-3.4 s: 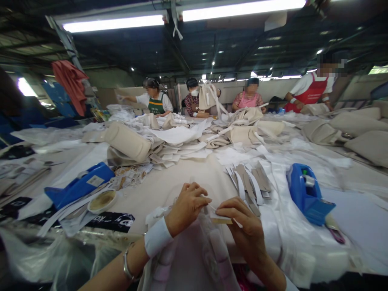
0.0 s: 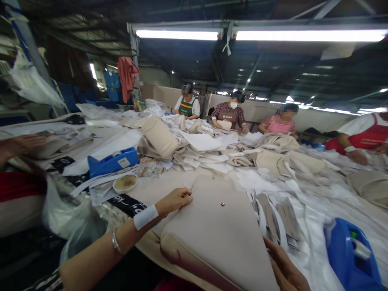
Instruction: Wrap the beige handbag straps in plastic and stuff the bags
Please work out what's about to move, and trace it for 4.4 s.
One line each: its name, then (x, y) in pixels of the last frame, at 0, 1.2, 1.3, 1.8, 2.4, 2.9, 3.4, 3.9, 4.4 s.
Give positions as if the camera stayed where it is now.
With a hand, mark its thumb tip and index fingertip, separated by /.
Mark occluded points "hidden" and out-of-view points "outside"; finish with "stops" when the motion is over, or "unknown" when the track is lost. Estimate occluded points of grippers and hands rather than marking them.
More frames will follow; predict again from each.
beige handbag: (215, 233) (195, 219) (195, 219) (201, 225) (210, 226) (210, 224) (212, 224) (213, 228) (210, 227)
left hand: (197, 200)/(195, 199) (174, 231)/(186, 213) (175, 232)/(186, 217) (184, 202)/(187, 198) (188, 199)/(194, 190) (188, 195)/(194, 185) (208, 197)/(206, 183) (202, 200)/(207, 195) (198, 197)/(198, 188)
right hand: (263, 246)/(257, 231) (188, 181)/(193, 190) (188, 181)/(193, 191) (187, 184)/(193, 191) (193, 189)/(191, 185) (191, 209)/(188, 198) (203, 204)/(197, 203) (221, 205)/(216, 195) (222, 209)/(219, 200)

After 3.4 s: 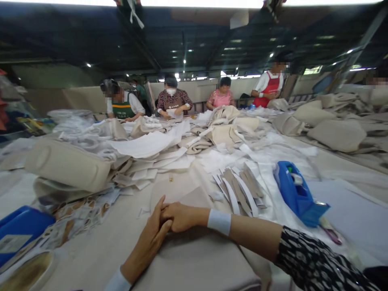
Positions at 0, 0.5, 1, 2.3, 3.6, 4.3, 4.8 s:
beige handbag: (185, 247) (189, 247) (185, 251) (178, 247) (180, 256) (176, 261) (179, 262)
left hand: (169, 217)/(164, 198) (167, 220)/(173, 208) (160, 222)/(157, 208) (161, 217)/(156, 217) (145, 273)/(145, 239) (139, 256)/(156, 224) (174, 238)/(180, 209)
right hand: (168, 227)/(160, 231) (188, 215)/(181, 204) (190, 221)/(185, 209) (189, 221)/(179, 210) (177, 242)/(165, 225) (175, 244)/(163, 226) (176, 243)/(163, 231)

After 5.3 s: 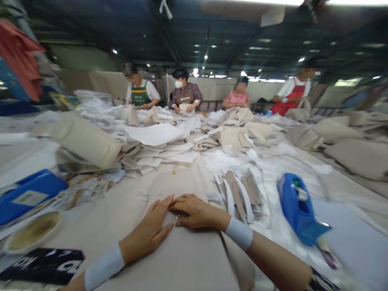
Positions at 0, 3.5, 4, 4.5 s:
translucent white wrapping sheet: hidden hidden (192, 215) (181, 221)

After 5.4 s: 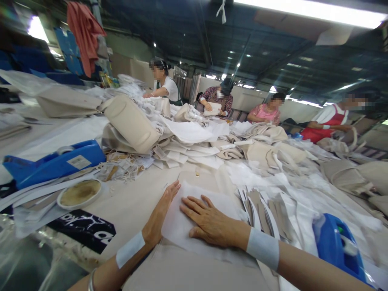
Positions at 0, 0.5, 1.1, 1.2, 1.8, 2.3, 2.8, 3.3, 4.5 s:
left hand: (169, 193)/(178, 183) (175, 194)/(178, 183) (179, 198)/(177, 182) (179, 198)/(177, 182) (173, 206)/(175, 182) (182, 197)/(194, 189) (196, 187)/(201, 183) (191, 190)/(193, 189) (194, 201)/(197, 199)

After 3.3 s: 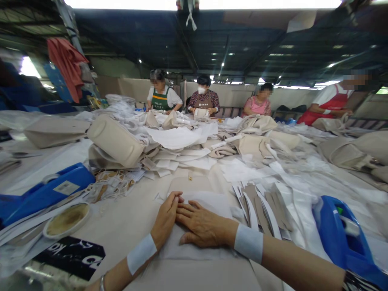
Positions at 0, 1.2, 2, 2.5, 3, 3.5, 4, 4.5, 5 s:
left hand: (178, 196)/(182, 195) (185, 207)/(189, 204) (189, 206)/(186, 204) (188, 204)/(187, 202) (188, 204)/(185, 203) (181, 203)/(181, 203) (180, 203)/(179, 202) (180, 210)/(192, 199) (193, 223)/(202, 213)
right hand: (179, 245)/(170, 218) (196, 210)/(199, 203) (198, 203)/(204, 202) (203, 202)/(205, 201) (206, 200)/(210, 200) (204, 202)/(209, 199) (199, 210)/(195, 209) (193, 232)/(188, 212) (204, 216)/(198, 215)

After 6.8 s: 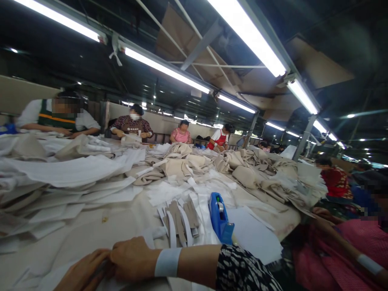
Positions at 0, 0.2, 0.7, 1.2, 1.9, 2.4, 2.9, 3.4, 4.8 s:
beige handbag: (100, 263) (100, 263) (100, 263) (100, 263) (100, 263) (100, 263) (100, 263) outside hidden
translucent white wrapping sheet: (106, 263) (97, 286) (105, 280) (101, 284) (100, 285) (101, 283) (105, 278) (101, 281) (110, 290)
left hand: (102, 269)/(110, 259) (102, 270)/(111, 264) (99, 277)/(114, 258) (90, 288)/(112, 280) (94, 288)/(112, 285) outside/(113, 283) (94, 287)/(112, 284) (94, 289)/(112, 281) outside
right hand: (102, 282)/(110, 265) (111, 277)/(109, 265) (122, 268)/(111, 288) (122, 274)/outside (121, 271)/(107, 286) (119, 273)/outside (117, 229)/(106, 230) (102, 221)/(106, 214) (111, 260)/(107, 272)

